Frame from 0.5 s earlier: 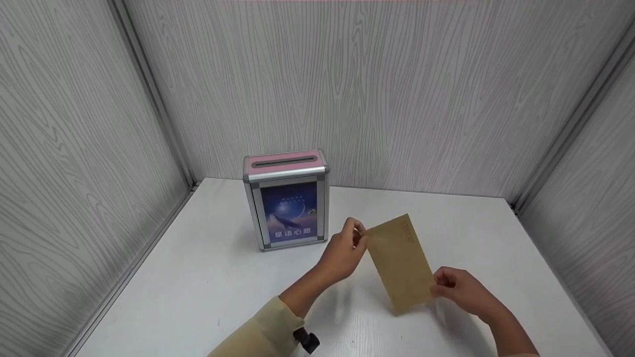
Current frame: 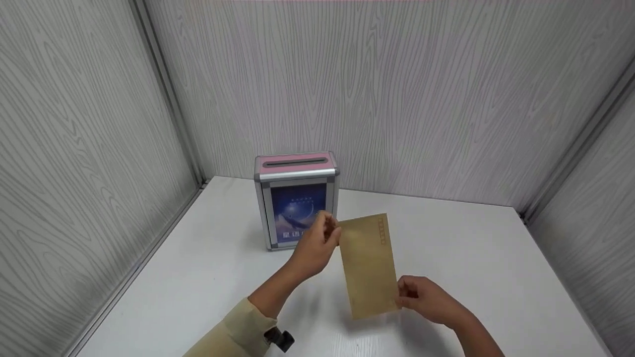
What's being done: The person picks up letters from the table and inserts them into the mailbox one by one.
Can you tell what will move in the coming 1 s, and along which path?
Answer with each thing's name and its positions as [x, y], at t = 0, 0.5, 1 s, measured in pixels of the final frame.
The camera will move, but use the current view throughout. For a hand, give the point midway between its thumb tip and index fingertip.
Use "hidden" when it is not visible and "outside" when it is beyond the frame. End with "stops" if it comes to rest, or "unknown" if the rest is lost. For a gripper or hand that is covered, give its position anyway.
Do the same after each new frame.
brown paper envelope: [368, 266] [346, 276] [336, 243]
left hand: [336, 222] [319, 228] [306, 207]
right hand: [392, 297] [365, 281] [355, 223]

